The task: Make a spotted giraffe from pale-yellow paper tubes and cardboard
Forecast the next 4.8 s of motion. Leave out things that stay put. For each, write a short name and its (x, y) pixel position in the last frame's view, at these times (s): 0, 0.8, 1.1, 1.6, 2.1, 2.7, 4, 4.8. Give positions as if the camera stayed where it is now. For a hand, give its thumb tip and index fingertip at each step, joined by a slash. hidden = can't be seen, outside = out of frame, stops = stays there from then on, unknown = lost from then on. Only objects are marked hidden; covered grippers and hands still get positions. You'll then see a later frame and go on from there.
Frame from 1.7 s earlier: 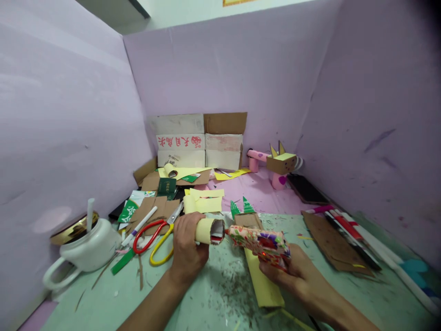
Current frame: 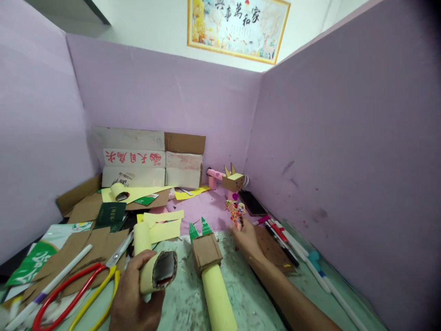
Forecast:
floral-patterned hot glue gun: (236, 212) (224, 221) (224, 226) stops
yellow paper tube with purple spots: (158, 271) (158, 269) (161, 272) (166, 263) (168, 329) (168, 327) (146, 247) (155, 257)
cardboard giraffe head with green ears and yellow tube: (208, 257) (208, 257) (208, 257) (205, 259) (198, 256) (198, 256) (209, 246) (223, 240)
left hand: (157, 275)/(150, 256) (158, 273)/(152, 255) (160, 277)/(155, 257) (167, 275)/(162, 252) outside/(187, 325) outside/(189, 301) (134, 264)/(123, 245) (140, 273)/(129, 251)
right hand: (230, 224)/(229, 217) (235, 239)/(228, 219) (212, 234)/(217, 232) (200, 251)/(204, 250) outside/(174, 268) outside/(183, 248) (211, 248)/(206, 238) (231, 241)/(218, 222)

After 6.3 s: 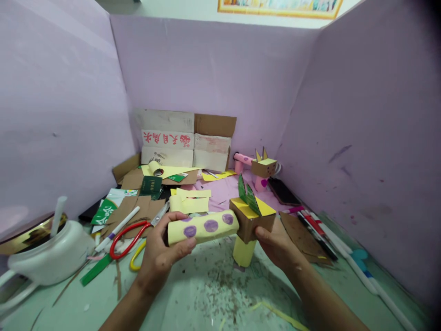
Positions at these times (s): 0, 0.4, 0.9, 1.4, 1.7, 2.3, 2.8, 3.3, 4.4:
yellow paper tube with purple spots: (203, 227) (204, 229) (202, 232) (206, 221) (246, 186) (232, 195) (251, 189) (260, 199) (270, 218)
cardboard giraffe head with green ears and yellow tube: (252, 220) (251, 221) (250, 226) (253, 222) (251, 224) (241, 227) (249, 223) (237, 224) (215, 215)
left hand: (196, 238)/(185, 219) (197, 239)/(185, 220) (196, 235)/(185, 221) (191, 220)/(181, 193) (231, 210)/(212, 177) (241, 214)/(227, 187) (238, 215)/(237, 229) (233, 227)/(251, 229) (225, 234)/(221, 202)
right hand: (257, 229)/(242, 215) (254, 234)/(249, 238) (245, 240)/(238, 224) (254, 227)/(246, 218) (257, 207)/(239, 209) (247, 212)/(230, 218) (253, 215)/(234, 220) (236, 223)/(236, 238) (269, 227)/(277, 202)

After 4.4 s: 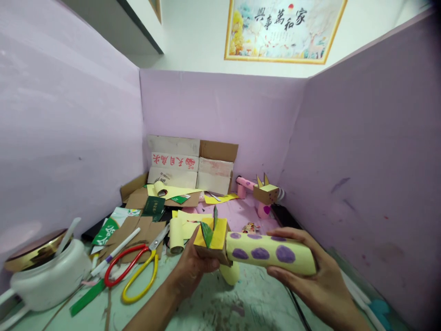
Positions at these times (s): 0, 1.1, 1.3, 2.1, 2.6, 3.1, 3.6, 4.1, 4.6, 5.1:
yellow paper tube with purple spots: (269, 252) (264, 254) (245, 231) (218, 224) (212, 230) (207, 240) (209, 239) (212, 241) (220, 228) (210, 245)
cardboard giraffe head with green ears and yellow tube: (213, 244) (213, 244) (212, 236) (255, 247) (259, 242) (256, 249) (258, 250) (262, 250) (269, 244) (260, 256)
left hand: (223, 266)/(220, 230) (219, 264)/(223, 252) (207, 243)/(218, 238) (220, 244)/(221, 255) (195, 225)/(191, 223) (203, 234)/(204, 227) (206, 248)/(203, 244) (205, 251)/(204, 228) (197, 232)/(191, 217) (202, 224)/(201, 228)
right hand: (267, 263)/(275, 235) (263, 270)/(277, 223) (347, 269)/(311, 200) (258, 251)/(244, 234) (249, 256)/(256, 225) (243, 266)/(249, 234) (245, 268)/(245, 241) (247, 271)/(250, 253) (252, 256)/(264, 225) (243, 270)/(254, 238)

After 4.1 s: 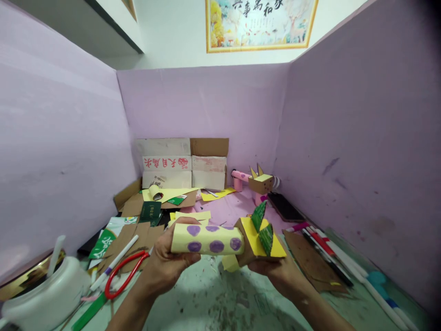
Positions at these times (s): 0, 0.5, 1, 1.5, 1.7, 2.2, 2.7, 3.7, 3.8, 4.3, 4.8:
yellow paper tube with purple spots: (208, 240) (214, 226) (206, 244) (204, 245) (207, 231) (215, 223) (200, 243) (210, 225) (208, 229) (207, 252) (213, 252)
cardboard giraffe head with green ears and yellow tube: (259, 242) (266, 234) (257, 248) (254, 247) (253, 238) (250, 244) (242, 255) (253, 241) (255, 240) (256, 254) (265, 250)
left hand: (201, 251)/(199, 227) (189, 234)/(183, 219) (196, 224)/(197, 228) (191, 217)/(190, 227) (181, 210)/(191, 219) (220, 250)/(209, 228) (226, 257)/(210, 228) (176, 228)/(174, 211) (169, 218)/(168, 212) (190, 225)/(194, 240) (191, 225)/(194, 244)
right hand: (246, 265)/(248, 246) (250, 249)/(260, 216) (242, 264)/(250, 230) (239, 266)/(244, 227) (242, 258)/(243, 252) (248, 251)/(239, 232) (238, 276)/(223, 247) (245, 255)/(243, 235) (243, 259)/(246, 230) (241, 269)/(244, 240) (248, 268)/(252, 236)

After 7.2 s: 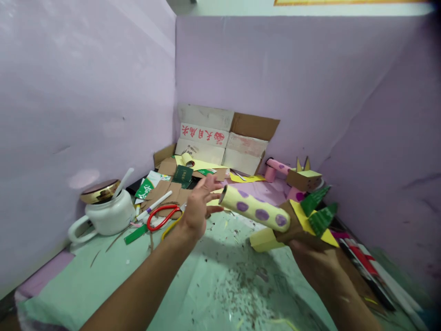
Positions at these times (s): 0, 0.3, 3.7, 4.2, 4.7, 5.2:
yellow paper tube with purple spots: (256, 209) (276, 191) hidden hidden (268, 198) (261, 191)
cardboard giraffe head with green ears and yellow tube: (306, 228) (310, 223) hidden hidden (302, 220) (305, 208)
left hand: (214, 173)/(220, 179) (224, 189)/(225, 195) unknown
right hand: (289, 236)/(289, 225) (312, 217)/(294, 209) unknown

